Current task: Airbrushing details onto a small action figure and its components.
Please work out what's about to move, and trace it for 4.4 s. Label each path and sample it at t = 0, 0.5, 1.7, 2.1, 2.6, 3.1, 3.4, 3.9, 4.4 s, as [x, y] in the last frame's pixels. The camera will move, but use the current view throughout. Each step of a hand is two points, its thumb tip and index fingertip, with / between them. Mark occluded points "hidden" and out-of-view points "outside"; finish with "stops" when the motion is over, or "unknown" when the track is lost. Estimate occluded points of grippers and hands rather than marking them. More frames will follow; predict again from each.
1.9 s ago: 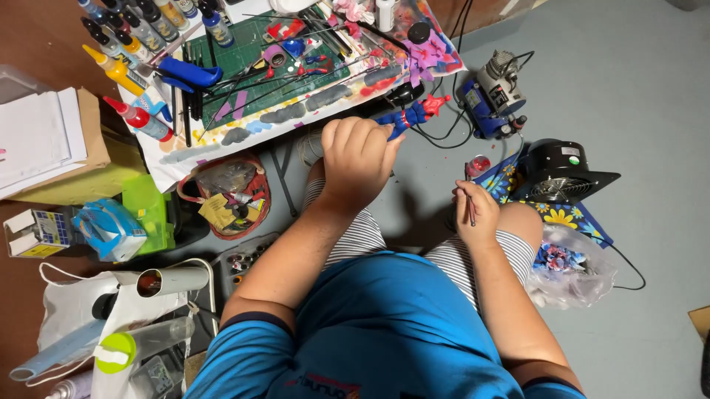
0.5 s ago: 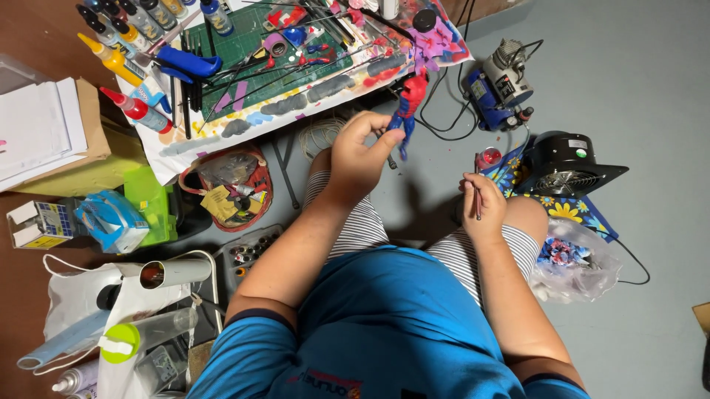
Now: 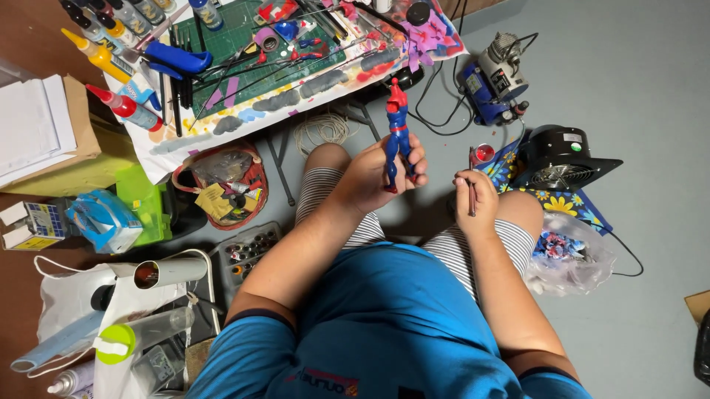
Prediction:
red and blue action figure: [397, 130] [394, 143] [389, 130] [395, 126] [419, 143] [417, 149] [405, 145] [412, 142] [415, 140]
airbrush with red paint cup: [472, 185] [471, 185] [473, 183] [476, 183] [459, 185] [467, 193] [480, 191] [504, 200] [494, 197]
left hand: [404, 139]/[418, 143] [401, 155]/[414, 164] [397, 141]/[409, 147] [398, 134]/[411, 135] [410, 141]/[432, 137] [445, 169]/[440, 159] [427, 157]/[434, 155] stops
right hand: [461, 177]/[459, 174] [459, 176]/[458, 174] [462, 175]/[460, 173] [464, 175]/[462, 171] [434, 178]/[444, 170] [444, 178]/[453, 175] [463, 178]/[467, 171] [499, 203]/[508, 190] [486, 198]/[497, 188]

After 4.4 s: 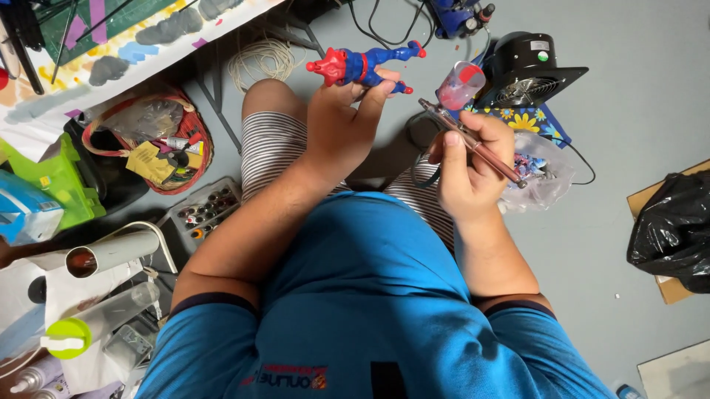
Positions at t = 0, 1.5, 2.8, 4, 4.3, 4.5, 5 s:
left hand: [384, 85]/[395, 80] [384, 85]/[394, 80] [391, 91]/[388, 82] [387, 83]/[376, 87] stops

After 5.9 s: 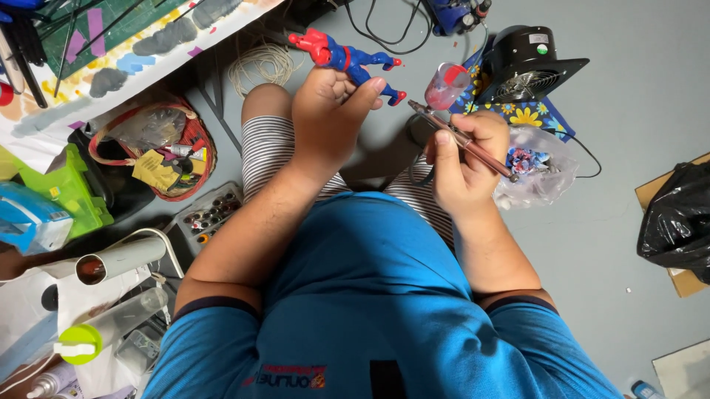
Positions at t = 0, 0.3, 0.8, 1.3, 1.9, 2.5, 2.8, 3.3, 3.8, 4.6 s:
red and blue action figure: [346, 59] [347, 60] [352, 86] [353, 89] [353, 90] [347, 84] [346, 77] [355, 90] stops
airbrush with red paint cup: [454, 133] [460, 133] [466, 136] [464, 138] [464, 137] [472, 136] [485, 129] stops
left hand: [379, 83]/[367, 86] [379, 85]/[369, 83] [378, 92]/[379, 85] [378, 95]/[376, 80] [379, 95]/[376, 82] [374, 90]/[382, 82] [378, 89]/[377, 79] [378, 98]/[376, 93] [376, 97]/[371, 87] [376, 99]/[370, 86]
right hand: [446, 131]/[458, 124] [451, 133]/[462, 125] [456, 136]/[466, 125] [454, 137]/[468, 132] [455, 137]/[470, 130] [464, 137]/[477, 118] [476, 128]/[490, 109] [473, 133]/[488, 124] stops

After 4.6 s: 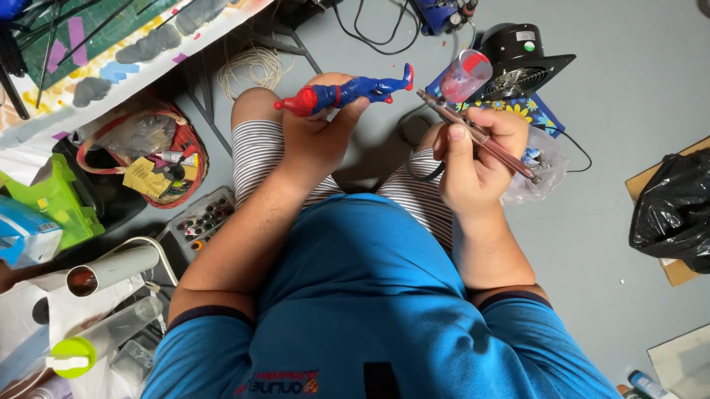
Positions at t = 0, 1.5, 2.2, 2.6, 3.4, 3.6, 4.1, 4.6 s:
red and blue action figure: [338, 95] [340, 91] [343, 90] [344, 92] [322, 69] stops
airbrush with red paint cup: [468, 129] [466, 125] [466, 125] [459, 127] [452, 120] stops
left hand: [363, 99]/[356, 87] [379, 108]/[374, 106] [379, 105]/[375, 106] [377, 106]/[373, 104] [354, 84]/[356, 95] [355, 83]/[358, 98] stops
right hand: [461, 129]/[477, 121] [455, 124]/[470, 108] [457, 122]/[471, 108] [449, 123]/[464, 111] [443, 120]/[453, 106] [441, 119]/[453, 105] [437, 118]/[452, 110] [438, 119]/[452, 112]

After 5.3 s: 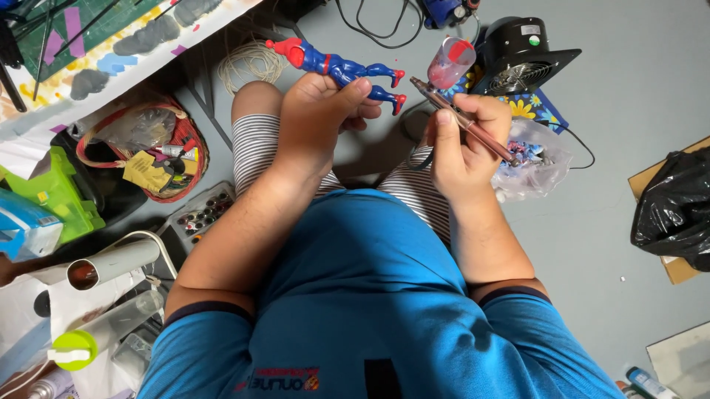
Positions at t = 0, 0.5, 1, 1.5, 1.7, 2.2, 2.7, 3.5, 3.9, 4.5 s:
red and blue action figure: [330, 64] [324, 54] [304, 42] [297, 40] [296, 39] [293, 71] [318, 94] [319, 89] [322, 48] outside
airbrush with red paint cup: [457, 115] [477, 111] [440, 130] [434, 122] [434, 121] [428, 118] [415, 108] [416, 113] [421, 116] [409, 122]
left hand: [365, 81]/[366, 97] [358, 75]/[355, 78] [330, 73]/[335, 64] [312, 70]/[322, 73] [311, 70]/[320, 75] [325, 71]/[328, 72] [351, 98]/[342, 90] [359, 106]/[355, 94] [351, 79]/[353, 64] [371, 25]/[330, 27]
right hand: [447, 114]/[461, 107] [474, 111]/[490, 92] [430, 121]/[426, 110] [424, 116]/[421, 106] [424, 115]/[420, 106] [404, 112]/[407, 99] [390, 110]/[398, 82] [399, 110]/[396, 92] [405, 111]/[405, 95] [394, 116]/[394, 106]

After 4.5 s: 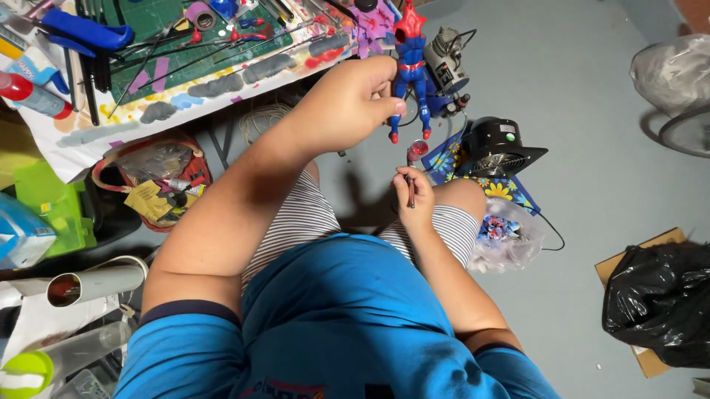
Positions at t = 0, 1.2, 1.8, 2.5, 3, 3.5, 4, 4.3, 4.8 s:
red and blue action figure: [410, 67] [394, 67] [413, 73] [404, 72] [404, 73] [401, 79] [400, 82] [377, 102] [382, 118]
airbrush with red paint cup: [410, 183] [409, 178] [410, 178] [410, 178] [410, 177] [410, 178] [409, 178] [418, 172] [418, 143]
left hand: [400, 103]/[372, 100] [396, 98]/[384, 91] [400, 111]/[392, 103] [404, 110]/[392, 98] [403, 112]/[392, 104] [403, 115]/[389, 105] [397, 117]/[389, 107] [370, 130]/[378, 120] [374, 136]/[379, 122]
right hand: [398, 177]/[399, 169] [397, 173]/[397, 167] [398, 173]/[399, 168] [399, 172]/[398, 168] [398, 172]/[399, 167] [398, 173]/[398, 167] [397, 172]/[397, 167] [405, 165]/[404, 160] [401, 139]/[404, 125]

